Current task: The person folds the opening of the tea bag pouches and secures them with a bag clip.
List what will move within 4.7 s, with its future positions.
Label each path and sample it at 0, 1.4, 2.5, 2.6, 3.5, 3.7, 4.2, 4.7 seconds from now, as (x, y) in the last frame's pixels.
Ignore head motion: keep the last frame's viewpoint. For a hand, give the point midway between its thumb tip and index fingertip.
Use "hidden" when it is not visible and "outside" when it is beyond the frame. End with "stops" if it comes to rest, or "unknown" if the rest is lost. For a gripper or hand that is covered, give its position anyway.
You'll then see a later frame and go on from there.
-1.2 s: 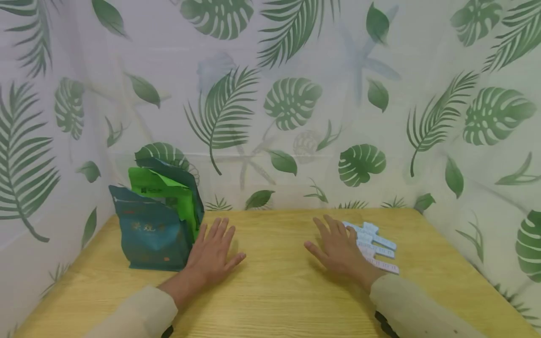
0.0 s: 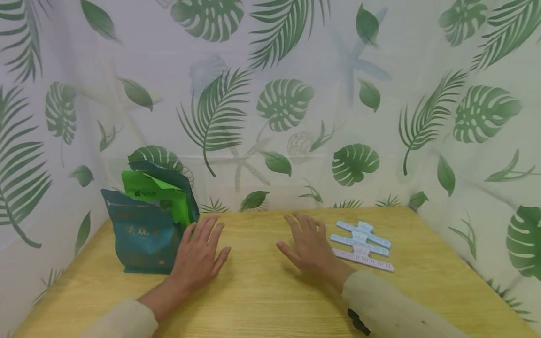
left hand: (238, 230) (216, 230) (201, 232) (200, 232) (182, 237) (175, 235) (166, 234) (152, 227)
right hand: (289, 224) (266, 225) (248, 233) (247, 233) (237, 235) (233, 238) (222, 242) (207, 251)

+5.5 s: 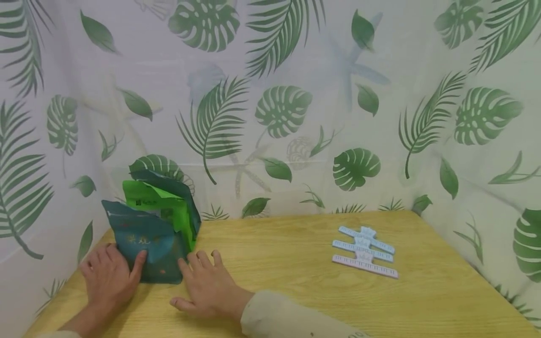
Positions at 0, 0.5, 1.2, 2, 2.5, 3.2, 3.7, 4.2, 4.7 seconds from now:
dark teal tea pouch: (148, 243) (151, 244) (162, 244) (177, 244) (187, 244) (201, 241) (212, 240) (220, 239) (230, 238)
left hand: (149, 243) (154, 244) (162, 243) (178, 243) (186, 245) (199, 247) (208, 247) (216, 246) (225, 243)
right hand: (191, 270) (195, 266) (209, 265) (225, 261) (233, 262) (245, 260) (254, 259) (261, 257) (269, 252)

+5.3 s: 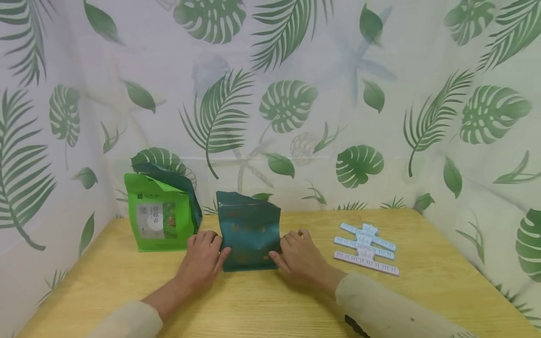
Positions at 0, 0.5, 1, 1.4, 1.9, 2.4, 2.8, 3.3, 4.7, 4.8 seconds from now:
dark teal tea pouch: (249, 232) (262, 230) (271, 230) stops
left hand: (238, 239) (249, 238) (257, 240) (256, 240) (255, 236) (253, 198) (264, 182) (278, 193) (277, 197) (277, 198)
right hand: (285, 245) (296, 244) (305, 243) (305, 245) (306, 247) (307, 235) (306, 210) (300, 208) (298, 212) (299, 213)

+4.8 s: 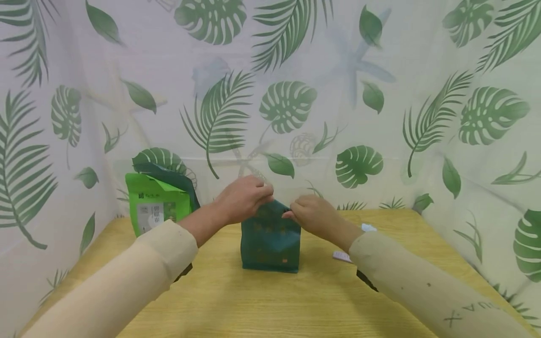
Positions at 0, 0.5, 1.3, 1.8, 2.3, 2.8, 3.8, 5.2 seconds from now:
purple bag clip: (345, 257) (345, 257) (345, 257) (362, 258) (360, 255) (345, 242) (323, 213) (287, 206)
right hand: (298, 213) (311, 212) (343, 226) (358, 247) (357, 245) (347, 235) (329, 208) (293, 198)

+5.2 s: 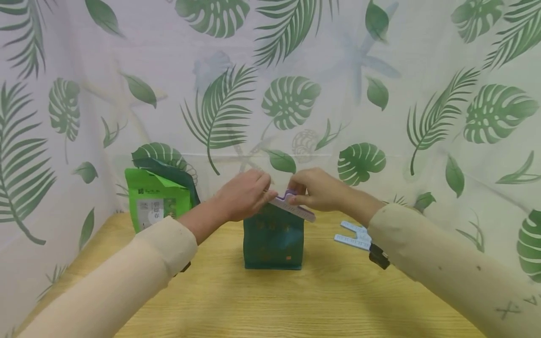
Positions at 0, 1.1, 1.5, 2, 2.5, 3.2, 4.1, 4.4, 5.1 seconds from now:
dark teal tea pouch: (273, 232) (274, 231) (273, 231) (274, 231) (273, 226) (273, 218) (273, 209) (273, 207) (272, 202)
purple bag clip: (289, 204) (288, 203) (288, 203) (287, 203) (287, 199) (286, 191) (286, 183) (286, 181) (284, 177)
left hand: (279, 191) (253, 213) (257, 228) (259, 247) (258, 249) (258, 238) (259, 229) (259, 228) (258, 224)
right hand: (296, 196) (308, 230) (301, 240) (302, 253) (307, 252) (306, 236) (305, 227) (306, 225) (304, 221)

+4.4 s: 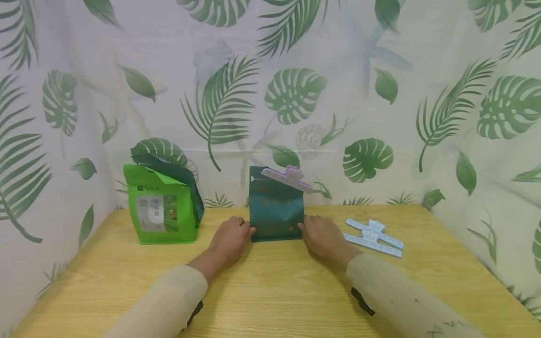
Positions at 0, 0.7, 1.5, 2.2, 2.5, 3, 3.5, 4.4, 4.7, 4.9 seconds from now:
dark teal tea pouch: (276, 205) (275, 200) (273, 195) (273, 191) stops
purple bag clip: (289, 178) (287, 174) (286, 171) stops
left hand: (262, 226) (260, 222) (259, 217) (260, 213) (260, 212) (259, 212) (246, 217) (235, 231) (227, 233) (221, 236)
right hand: (310, 223) (307, 219) (306, 215) (304, 213) (303, 212) (302, 213) (290, 219) (273, 228) (266, 229) (262, 231)

